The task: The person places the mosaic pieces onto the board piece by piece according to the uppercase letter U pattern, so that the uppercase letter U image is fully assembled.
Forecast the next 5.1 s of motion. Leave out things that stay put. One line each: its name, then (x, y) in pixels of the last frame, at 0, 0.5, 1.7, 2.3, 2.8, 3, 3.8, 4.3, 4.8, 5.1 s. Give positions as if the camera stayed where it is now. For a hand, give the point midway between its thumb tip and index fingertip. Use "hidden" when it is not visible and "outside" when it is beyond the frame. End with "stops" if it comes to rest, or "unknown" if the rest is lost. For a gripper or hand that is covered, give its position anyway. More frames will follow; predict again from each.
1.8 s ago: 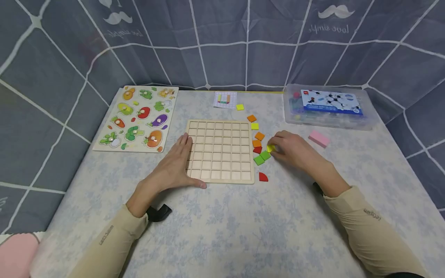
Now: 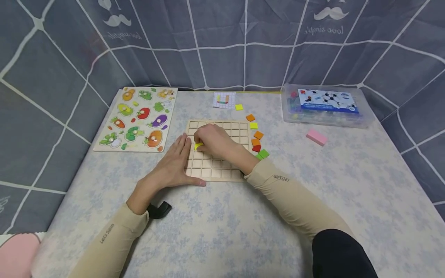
orange square tile: (258, 135) hidden (258, 135) (242, 135) (227, 143) (227, 144) stops
right hand: (195, 147) (219, 134) (256, 136) (241, 132) (226, 141) (225, 142) (225, 144) (244, 134) (255, 145) (255, 146)

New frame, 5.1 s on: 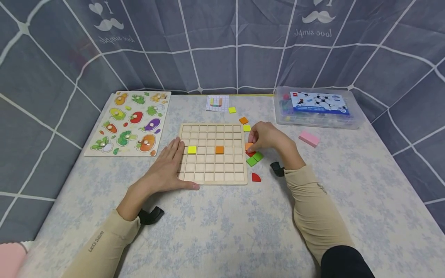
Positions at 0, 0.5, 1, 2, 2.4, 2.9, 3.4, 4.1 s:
orange square tile: (249, 146) (249, 142) (241, 133) (220, 140) stops
right hand: (248, 148) (250, 143) (243, 131) (220, 138) (219, 140) (226, 130) (244, 120) (246, 126)

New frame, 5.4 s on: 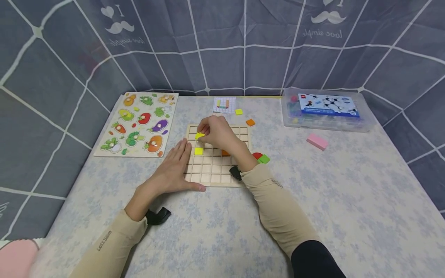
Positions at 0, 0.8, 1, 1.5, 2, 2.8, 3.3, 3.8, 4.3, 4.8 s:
orange square tile: (250, 122) (250, 122) (250, 122) (250, 122) (250, 122) (251, 122) (251, 122) (251, 123) (253, 123) (241, 122)
right hand: (196, 137) (196, 143) (196, 144) (198, 142) (196, 141) (221, 122) (248, 115) (250, 123) (253, 122) (240, 120)

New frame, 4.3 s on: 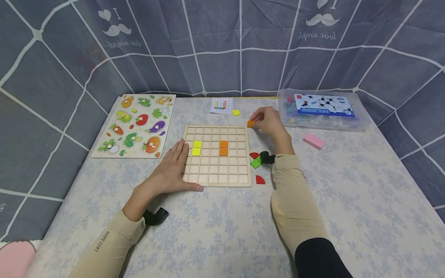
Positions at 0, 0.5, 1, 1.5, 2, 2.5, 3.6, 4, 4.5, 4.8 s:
orange square tile: (250, 124) (238, 122) (226, 134) (224, 138) stops
yellow square tile: (236, 113) (236, 113) (236, 113) (236, 113) (236, 113) (236, 113) (236, 113) (232, 111) (202, 123) (196, 133)
right hand: (250, 122) (237, 120) (225, 131) (222, 135) (218, 140) (228, 125) (236, 113) (232, 110) (201, 121) (195, 130)

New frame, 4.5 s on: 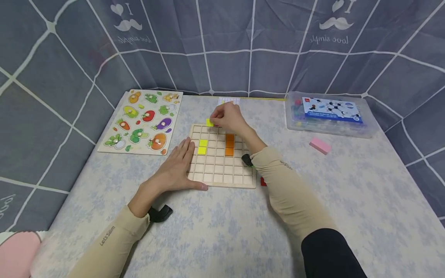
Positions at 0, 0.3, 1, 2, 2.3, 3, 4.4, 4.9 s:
yellow square tile: (209, 122) (203, 131) (204, 136) stops
red quarter-circle tile: (259, 156) (259, 156) (259, 156) (259, 156) (259, 156) (259, 155) (232, 159) (228, 160)
right hand: (208, 120) (201, 128) (201, 132) (226, 137) (242, 142) (257, 158) (231, 155) (229, 159)

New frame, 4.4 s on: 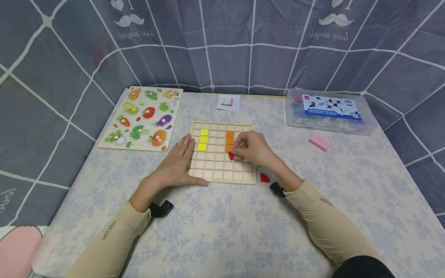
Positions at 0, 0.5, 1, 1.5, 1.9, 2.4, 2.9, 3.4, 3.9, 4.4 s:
green square tile: (266, 158) (266, 158) (266, 158) (266, 158) (266, 158) (266, 158) (266, 158) (267, 154) (246, 150) (218, 155)
right hand: (231, 152) (229, 155) (224, 153) (228, 141) (229, 134) (248, 141) (263, 157) (266, 155) (244, 151) (217, 156)

